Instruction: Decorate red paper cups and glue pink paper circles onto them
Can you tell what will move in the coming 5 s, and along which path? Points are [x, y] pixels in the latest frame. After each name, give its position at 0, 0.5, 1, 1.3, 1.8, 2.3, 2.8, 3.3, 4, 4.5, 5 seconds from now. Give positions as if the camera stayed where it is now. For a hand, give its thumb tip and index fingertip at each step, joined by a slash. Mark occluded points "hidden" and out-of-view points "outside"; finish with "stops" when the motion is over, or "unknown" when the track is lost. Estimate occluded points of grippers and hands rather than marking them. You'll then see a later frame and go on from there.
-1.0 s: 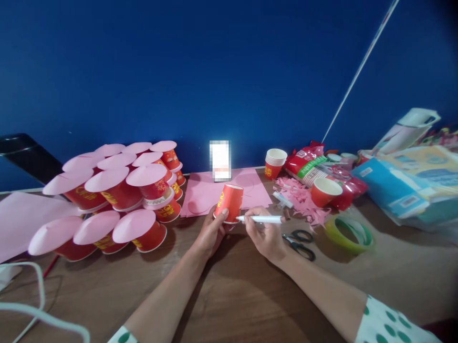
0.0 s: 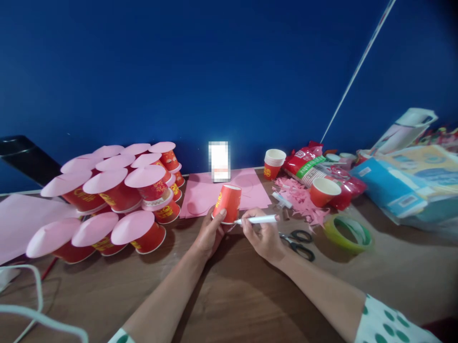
left hand: [226, 209]/[230, 205] [226, 209]/[232, 206] [226, 209]/[230, 206] [225, 209]/[230, 206] [218, 206]/[229, 204] [220, 206]/[226, 201] [219, 208]/[226, 200] [222, 209]/[228, 202] [215, 205]/[226, 203] [218, 207]/[229, 202] [224, 211]/[231, 204]
right hand: [244, 218]/[243, 224] [246, 217]/[245, 220] [245, 218]/[244, 224] [247, 217]/[245, 221] [251, 212]/[245, 208] [247, 213]/[244, 200] [248, 214]/[243, 201] [247, 216]/[242, 203] [245, 218]/[241, 206] [243, 218]/[240, 204] [247, 212]/[245, 200]

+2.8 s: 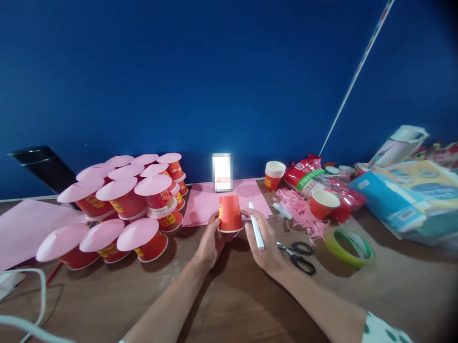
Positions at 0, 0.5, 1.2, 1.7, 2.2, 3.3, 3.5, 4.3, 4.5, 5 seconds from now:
red paper cup: [230, 213] [229, 216] [225, 214] [227, 215] [233, 215] [244, 223] [246, 223] [245, 223] [238, 221] [227, 214]
white marker pen: [255, 227] [255, 229] [253, 230] [253, 229] [257, 224] [269, 232] [270, 231] [270, 231] [264, 226] [257, 226]
left hand: [221, 217]/[227, 210] [224, 218]/[229, 212] [217, 214]/[228, 212] [220, 216]/[231, 211] [226, 220]/[232, 213] [241, 235]/[230, 221] [240, 236]/[232, 224] [240, 237]/[232, 223] [240, 232]/[226, 215] [229, 222]/[225, 212]

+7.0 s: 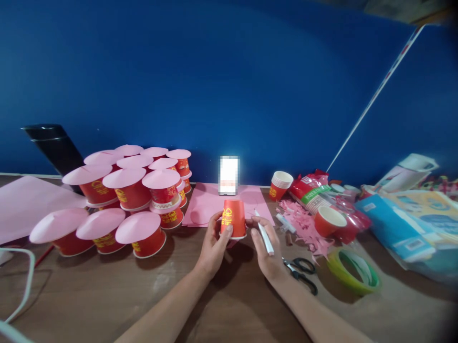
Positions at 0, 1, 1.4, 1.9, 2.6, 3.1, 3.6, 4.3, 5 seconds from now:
red paper cup: [233, 219] [252, 231] [232, 219] [228, 217] [227, 217] [227, 218] [227, 217] stops
white marker pen: [265, 235] [275, 222] [268, 236] [259, 238] [256, 237] stops
left hand: [230, 225]/[225, 213] [245, 246]/[243, 224] [235, 230]/[222, 213] [229, 224]/[219, 214] [227, 222]/[217, 214] [225, 224]/[216, 216] [226, 222]/[217, 214] [227, 222]/[220, 213] [229, 223]/[221, 213]
right hand: [254, 229]/[251, 219] [277, 220]/[257, 215] [256, 226]/[255, 219] [250, 230]/[245, 224] [248, 230]/[243, 224] [247, 231]/[240, 224] [248, 228]/[242, 221] [251, 226]/[246, 220] [249, 228]/[242, 222]

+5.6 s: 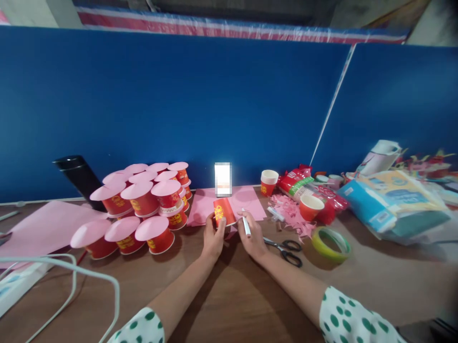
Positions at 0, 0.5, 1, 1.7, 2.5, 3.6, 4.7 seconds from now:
white marker pen: [246, 225] [245, 225] [245, 226] [246, 226] [251, 226] [238, 256] [241, 244]
left hand: [223, 217]/[219, 212] [222, 218]/[220, 213] [222, 219]/[219, 213] [221, 218]/[220, 214] [210, 214]/[221, 213] [208, 214]/[225, 215] [213, 215]/[224, 216]
right hand: [241, 219]/[236, 214] [240, 220]/[235, 215] [240, 221]/[235, 217] [240, 220]/[237, 216] [245, 223]/[240, 219] [229, 254]/[226, 249] [235, 241]/[230, 239]

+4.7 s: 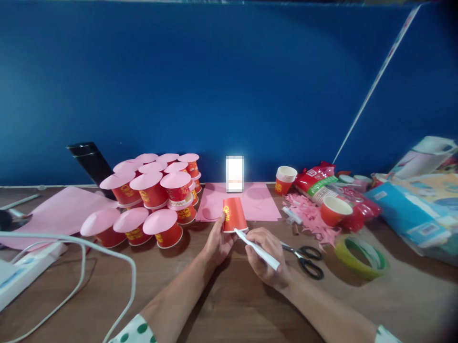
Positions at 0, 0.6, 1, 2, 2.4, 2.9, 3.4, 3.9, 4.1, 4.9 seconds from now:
white marker pen: [258, 250] [261, 244] [262, 244] [261, 244] [264, 239] [268, 234] [271, 230] stops
right hand: [251, 245]/[246, 242] [253, 240]/[249, 239] [253, 242]/[250, 238] [253, 240]/[249, 239] [256, 234]/[252, 234] [260, 230]/[256, 230] [264, 226]/[261, 225] stops

